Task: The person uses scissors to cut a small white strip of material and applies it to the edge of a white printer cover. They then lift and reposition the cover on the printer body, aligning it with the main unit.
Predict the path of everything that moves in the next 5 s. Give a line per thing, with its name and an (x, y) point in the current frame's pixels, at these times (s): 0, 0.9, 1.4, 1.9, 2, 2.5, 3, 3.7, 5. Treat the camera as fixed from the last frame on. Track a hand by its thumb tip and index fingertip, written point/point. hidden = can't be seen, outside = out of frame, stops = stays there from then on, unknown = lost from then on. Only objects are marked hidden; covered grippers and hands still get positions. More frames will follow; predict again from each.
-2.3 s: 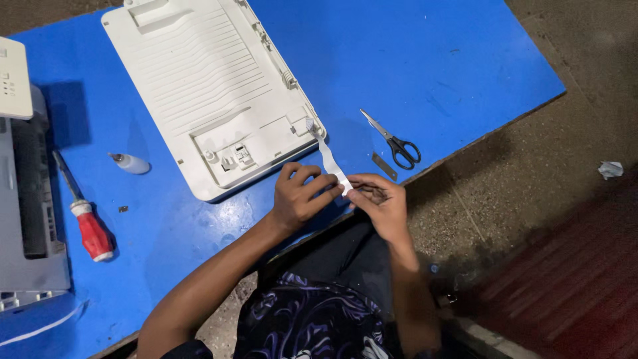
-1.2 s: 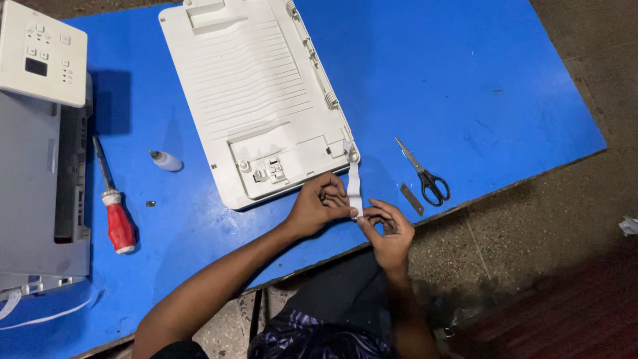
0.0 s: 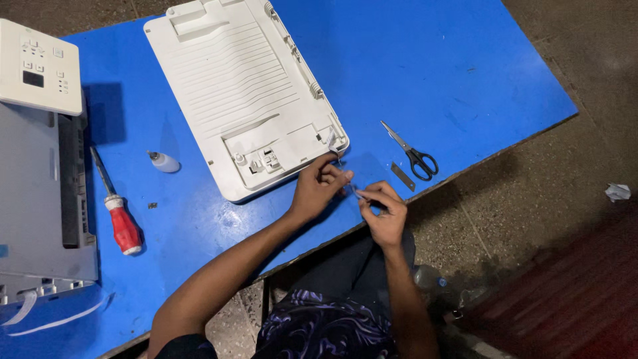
white printer scanner cover: (245, 92) (245, 92) (245, 92) (245, 92) (245, 92) (245, 92) (245, 92) (248, 94) (268, 136)
white flat ribbon cable: (340, 163) (337, 164) (338, 165) (339, 169) (339, 168) (339, 166) (334, 162) hidden (381, 228)
small white strip: (357, 193) (383, 186) stops
left hand: (348, 176)/(344, 164) (341, 174)/(344, 159) (345, 179)/(346, 163) (344, 179)/(345, 162) (344, 179)/(345, 163) (344, 179)/(344, 162) (341, 170)/(344, 158) (266, 167)/(200, 157) (233, 198)/(203, 187)
right hand: (360, 200)/(359, 189) (347, 204)/(352, 199) (347, 203)/(356, 199) (353, 209)/(364, 201) (354, 209)/(365, 200) (353, 209)/(361, 200) (353, 206)/(362, 194) (280, 186)/(274, 146) (274, 242)/(287, 209)

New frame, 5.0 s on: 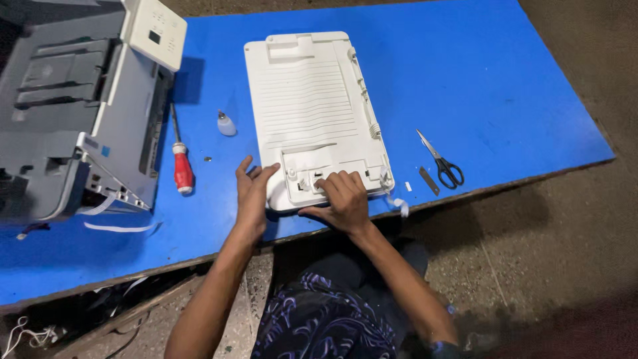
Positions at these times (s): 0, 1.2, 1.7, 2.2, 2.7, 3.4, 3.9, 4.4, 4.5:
white printer scanner cover: (315, 120) (355, 115) (367, 117) (370, 116) (329, 112) (317, 113) (324, 117) stops
white flat ribbon cable: (397, 202) (397, 202) (397, 202) (397, 202) (397, 202) (397, 202) (397, 202) (427, 204) (438, 208)
left hand: (275, 167)/(249, 157) (343, 162)/(322, 117) (306, 174)/(269, 143) (306, 171)/(278, 143) (315, 150)/(307, 118) (293, 178)/(262, 152) (323, 184)/(279, 148) (412, 214)/(423, 189) (425, 210)/(433, 196)
right hand: (301, 213)/(319, 185) (387, 156)/(418, 138) (416, 154)/(447, 139) (423, 153)/(454, 138) (357, 175)/(375, 143) (327, 208)/(327, 186) (333, 208)/(335, 196) (421, 205)/(430, 192) (427, 209)/(436, 201)

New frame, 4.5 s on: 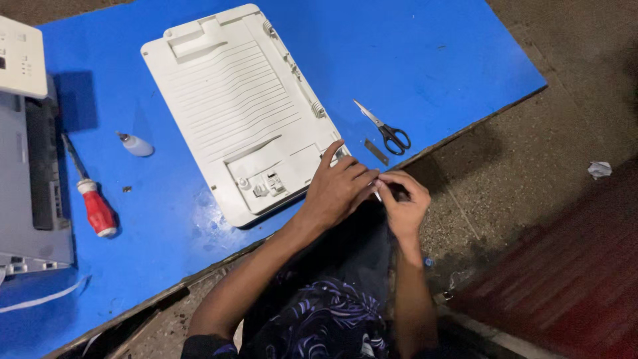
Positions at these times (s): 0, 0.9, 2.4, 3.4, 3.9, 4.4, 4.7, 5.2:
white flat ribbon cable: (376, 191) (349, 133) (338, 168) (342, 174) (340, 176) (338, 177) (336, 177) (323, 153)
left hand: (373, 187)/(377, 171) (353, 194)/(356, 183) (354, 182)/(352, 179) (354, 187)/(356, 181) (353, 189)/(355, 182) (353, 195)/(349, 183) (350, 190)/(347, 177) (327, 200)/(326, 194)
right hand: (377, 182)/(384, 172) (358, 196)/(369, 194) (367, 187)/(370, 174) (371, 191)/(373, 174) (367, 194)/(369, 174) (358, 198)/(357, 185) (362, 196)/(365, 182) (387, 213)/(391, 208)

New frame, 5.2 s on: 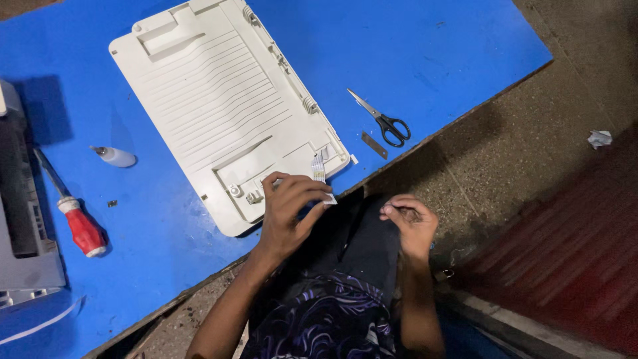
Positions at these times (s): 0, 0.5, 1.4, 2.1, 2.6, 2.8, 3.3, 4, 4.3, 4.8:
white flat ribbon cable: (320, 175) (321, 179) (325, 190) (330, 171) (323, 176) (321, 176) (276, 165) (321, 161) stops
flat metal blade: (374, 145) (374, 145) (374, 145) (374, 145) (374, 145) (374, 145) (374, 145) (374, 145) (374, 145) (384, 158)
left hand: (325, 205)/(325, 199) (336, 228)/(337, 222) (328, 230)/(323, 226) (307, 185)/(304, 178) (300, 192)/(294, 185) (299, 197)/(294, 186) (249, 168)/(244, 155) (354, 206)/(349, 190) (366, 210)/(368, 200) (349, 200)/(355, 188)
right hand: (388, 208)/(393, 203) (377, 222)/(385, 225) (368, 242)/(380, 246) (366, 219)/(368, 216) (371, 209)/(370, 204) (386, 190)/(385, 183) (410, 116)/(411, 110) (377, 188)/(377, 184) (370, 212)/(379, 204) (391, 175)/(388, 169)

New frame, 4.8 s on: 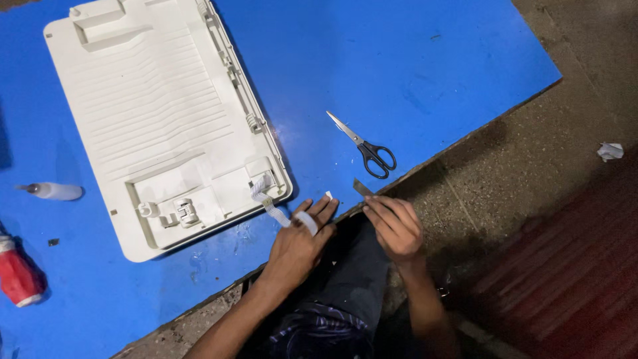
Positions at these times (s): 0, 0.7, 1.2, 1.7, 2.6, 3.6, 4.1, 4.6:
flat metal blade: (366, 191) (387, 205) (375, 206) (370, 225) (356, 233) (336, 201) stops
small white strip: (329, 195) (320, 223) (319, 220) (336, 271) hidden (316, 258) (337, 318) (336, 303)
left hand: (324, 239)/(331, 226) (319, 250)/(324, 234) (324, 243)/(322, 233) (331, 269)/(332, 264) (280, 204)/(281, 195) (312, 263)/(313, 254) (332, 327)/(332, 319) (330, 311)/(328, 303)
right hand: (372, 212)/(369, 206) (399, 215)/(405, 213) (392, 214)/(395, 213) (384, 236)/(389, 236) (369, 243)/(375, 241) (346, 265)/(351, 256) (341, 322)/(343, 316) (338, 303)/(343, 301)

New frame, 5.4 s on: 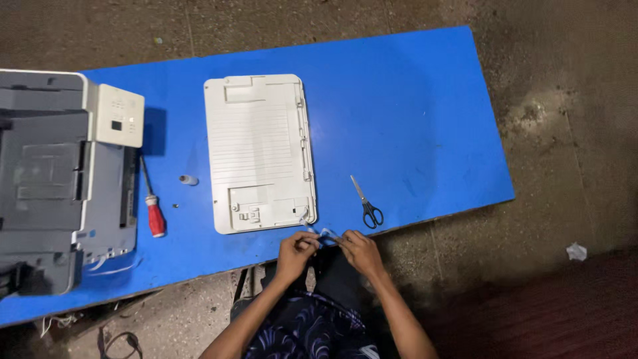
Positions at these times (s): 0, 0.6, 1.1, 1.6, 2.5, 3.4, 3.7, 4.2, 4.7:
flat metal blade: (334, 237) (351, 230) (349, 231) (342, 310) outside hidden hidden hidden hidden
small plastic glue bottle: (188, 179) (188, 179) (188, 179) (188, 179) (188, 179) (188, 179) (188, 179) (191, 186) (242, 208)
left hand: (318, 244)/(319, 236) (325, 225)/(297, 218) (349, 226)/(348, 215) (329, 285)/(334, 281) outside (288, 261)/(291, 249) (195, 244)/(195, 235) (188, 244)/(187, 236) (220, 233)/(219, 225)
right hand: (339, 244)/(334, 236) (344, 228)/(344, 223) (344, 231)/(343, 221) (341, 316)/(346, 313) outside (281, 267)/(287, 249) (158, 218)/(161, 177) (136, 199)/(147, 171) (198, 213)/(212, 207)

